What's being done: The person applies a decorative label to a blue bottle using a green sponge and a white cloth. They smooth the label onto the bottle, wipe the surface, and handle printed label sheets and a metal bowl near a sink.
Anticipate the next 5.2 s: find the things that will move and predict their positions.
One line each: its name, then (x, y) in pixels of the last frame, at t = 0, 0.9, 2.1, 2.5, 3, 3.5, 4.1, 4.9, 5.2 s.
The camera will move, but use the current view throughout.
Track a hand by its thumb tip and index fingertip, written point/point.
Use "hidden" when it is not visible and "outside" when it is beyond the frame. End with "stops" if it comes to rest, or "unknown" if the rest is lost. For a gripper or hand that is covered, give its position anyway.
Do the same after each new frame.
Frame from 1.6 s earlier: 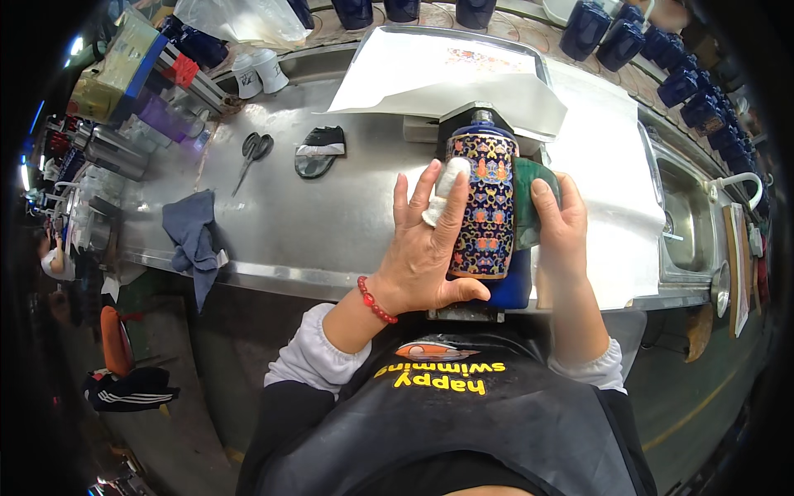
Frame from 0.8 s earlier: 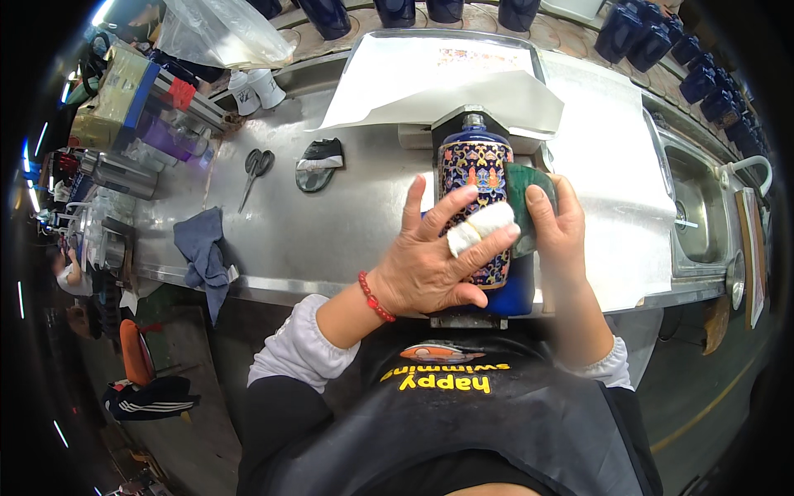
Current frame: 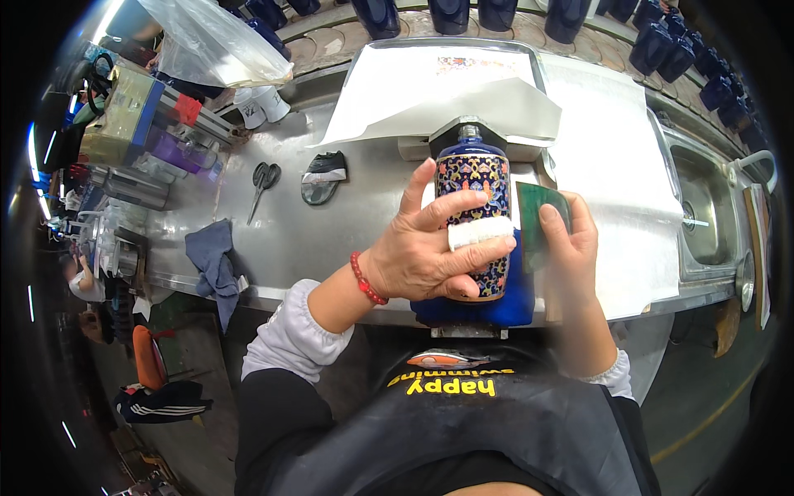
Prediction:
flat green squeegee sponge: (541, 223) (492, 288) (492, 306) (489, 318) (522, 236) (526, 285) (536, 266) (558, 243) (537, 247)
left hand: (486, 304)/(507, 245) (463, 338)/(471, 318) (475, 291)/(436, 227) (478, 296)/(427, 227) (480, 302)/(429, 223) (479, 301)/(428, 220) (479, 302)/(472, 236) (460, 291)/(481, 268) (476, 287)/(490, 216)
right hand: (544, 207)/(539, 202) (511, 300)/(498, 292) (508, 316)/(501, 306) (503, 316)/(492, 313) (524, 240)/(519, 224) (532, 299)/(527, 276) (536, 272)/(539, 263) (559, 239)/(558, 236) (538, 237)/(536, 232)

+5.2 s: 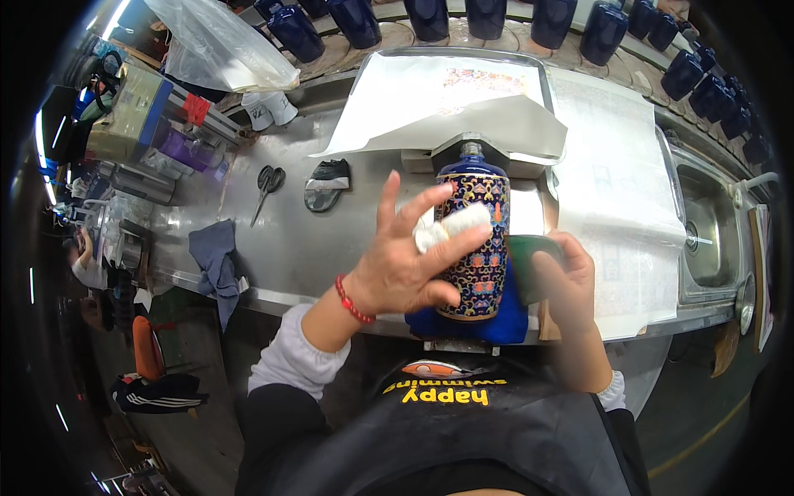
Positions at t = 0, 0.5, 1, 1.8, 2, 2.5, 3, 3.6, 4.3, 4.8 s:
flat green squeegee sponge: (533, 265) (542, 237) (542, 217) (513, 258) (505, 268) (483, 295) (519, 189) (470, 238) (494, 230) (493, 352)
left hand: (468, 305)/(487, 234) (459, 230)/(461, 175) (484, 245)/(477, 177) (525, 278)/(507, 178) (476, 307)/(453, 207) (467, 308)/(438, 243) (478, 308)/(440, 236) (477, 306)/(431, 234) (480, 308)/(433, 234) (481, 310)/(437, 230)
right hand: (535, 256)/(534, 250) (543, 234)/(544, 222) (540, 223)/(542, 185) (543, 246)/(535, 207) (550, 256)/(553, 217) (504, 300)/(495, 294) (508, 213)/(505, 205) (485, 240)/(478, 234) (493, 243)/(484, 225) (515, 342)/(500, 333)

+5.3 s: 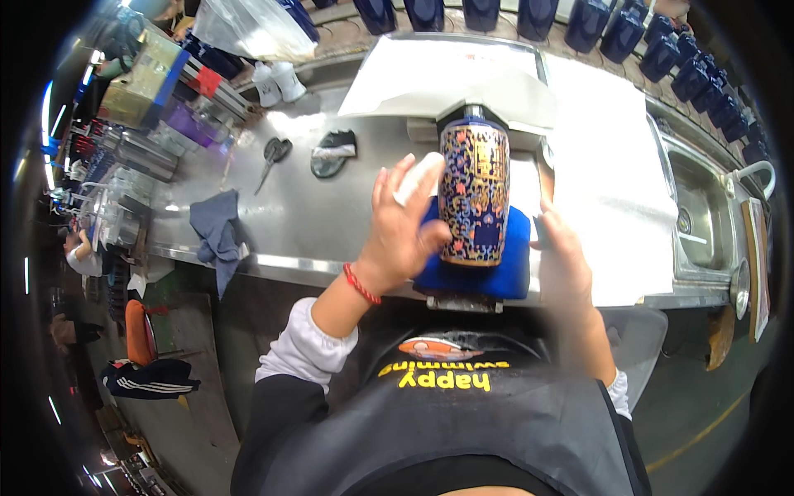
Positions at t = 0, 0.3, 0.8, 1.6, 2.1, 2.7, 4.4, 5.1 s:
blue bottle with ornate label: (474, 188) (473, 188) (467, 236) (258, 436) (323, 426) (364, 413) hidden hidden
plain dark blue bottle: hidden hidden hidden hidden hidden hidden outside (473, 188)
left hand: (459, 232)/(440, 168) (458, 105)/(478, 127) (416, 145)/(424, 135) (260, 435)/(251, 438) (325, 424)/(321, 429) (364, 408)/(359, 414) (340, 179)/(337, 147) (473, 144)/(474, 143)
right hand: (535, 256)/(540, 217) (488, 266)/(507, 211) (494, 283)/(521, 260) (353, 250)/(320, 240) (349, 235)/(329, 226) (357, 255)/(326, 249) outside (515, 142)/(503, 125)

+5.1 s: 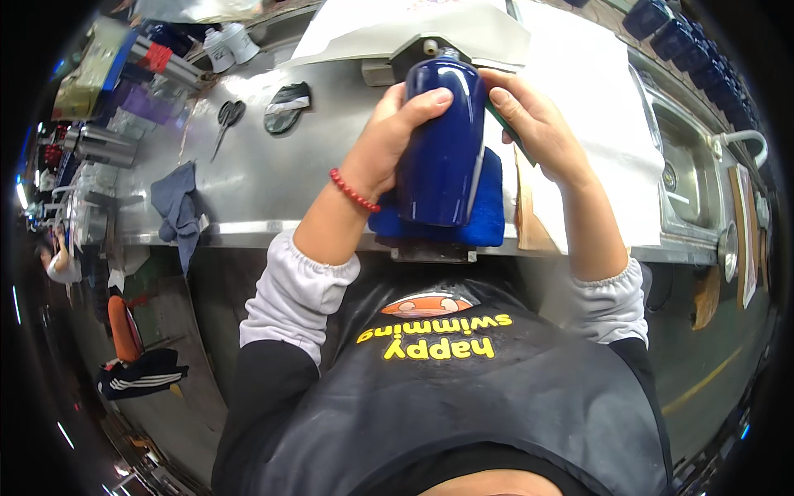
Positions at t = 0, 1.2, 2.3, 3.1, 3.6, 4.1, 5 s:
flat green squeegee sponge: (506, 128) hidden hidden hidden (668, 270) (620, 317) hidden
plain dark blue bottle: (442, 139) (431, 74) stops
large white cover paper: (592, 124) (584, 154) (570, 62) (549, 16) (644, 69) (601, 329) (601, 329)
left hand: (442, 89)/(446, 90) (556, 240)/(559, 235) (576, 84)/(571, 80) (587, 6)/(593, 0) (705, 138)/(720, 141) (632, 319)/(655, 312) (243, 129)/(226, 100)
right hand: (492, 91)/(480, 73) (616, 278)/(626, 266) (623, 272)/(631, 256) (631, 256)/(638, 242) (677, 276)/(688, 242) (636, 318)/(632, 311) (694, 256)/(695, 241)

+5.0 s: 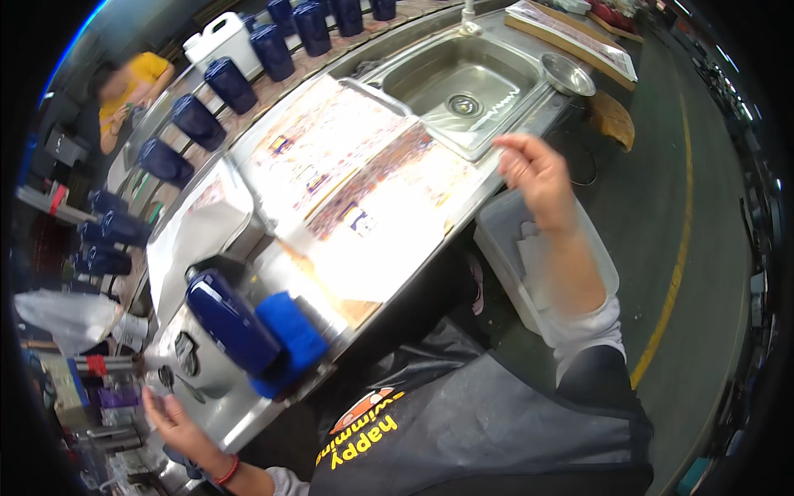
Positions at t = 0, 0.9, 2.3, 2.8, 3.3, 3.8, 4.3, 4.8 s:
left hand: (165, 398)/(146, 387) (268, 136)/(266, 132) (346, 116)/(345, 122) (351, 113)/(352, 117) (353, 106)/(351, 107) (368, 102)/(369, 106) (373, 103)/(374, 108) (378, 98)/(379, 103)
right hand: (502, 155)/(492, 142) (512, 24)/(510, 13) (515, 30)/(505, 29) (512, 34)/(509, 33) (506, 44)/(503, 39) (491, 53)/(482, 50) stops

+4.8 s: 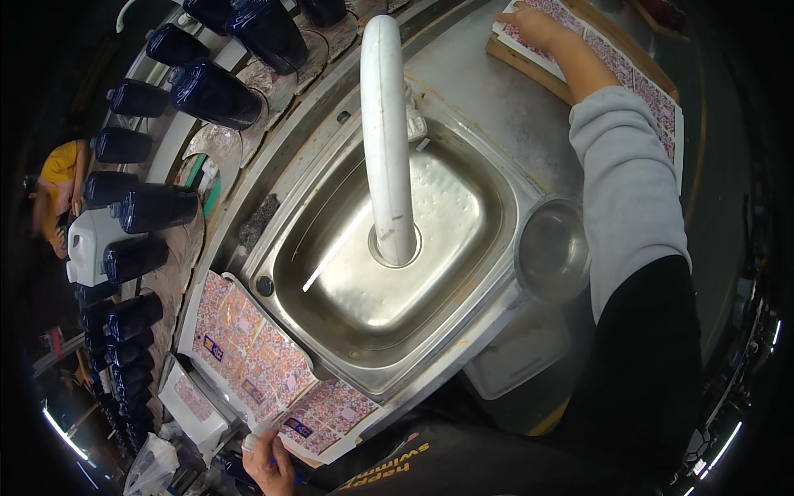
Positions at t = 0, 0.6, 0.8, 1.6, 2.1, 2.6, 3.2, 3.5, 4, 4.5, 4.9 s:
printed label sheets: (613, 64) (613, 64) (613, 64) (613, 64) (631, 71) (649, 69) (605, 45) (595, 46) (607, 43) (607, 32) (606, 25)
left hand: (272, 439)/(275, 432) (273, 441)/(273, 434) (272, 442)/(273, 435) (272, 441)/(273, 433) (274, 438)/(274, 428) (289, 434)/(290, 421) (321, 443)/(326, 428) (343, 449)/(352, 435) (333, 459)/(349, 446) (324, 467)/(336, 455) (318, 471)/(333, 460)
right hand: (517, 36)/(497, 21) (504, 29)/(506, 26) (500, 29)/(503, 22) (506, 27)/(501, 21) (520, 21)/outside (554, 34)/(552, 37) (656, 112)/(670, 105) (674, 138)/(672, 137) (687, 118)/(679, 116) (689, 111)/(678, 108) (692, 88)/(673, 86)

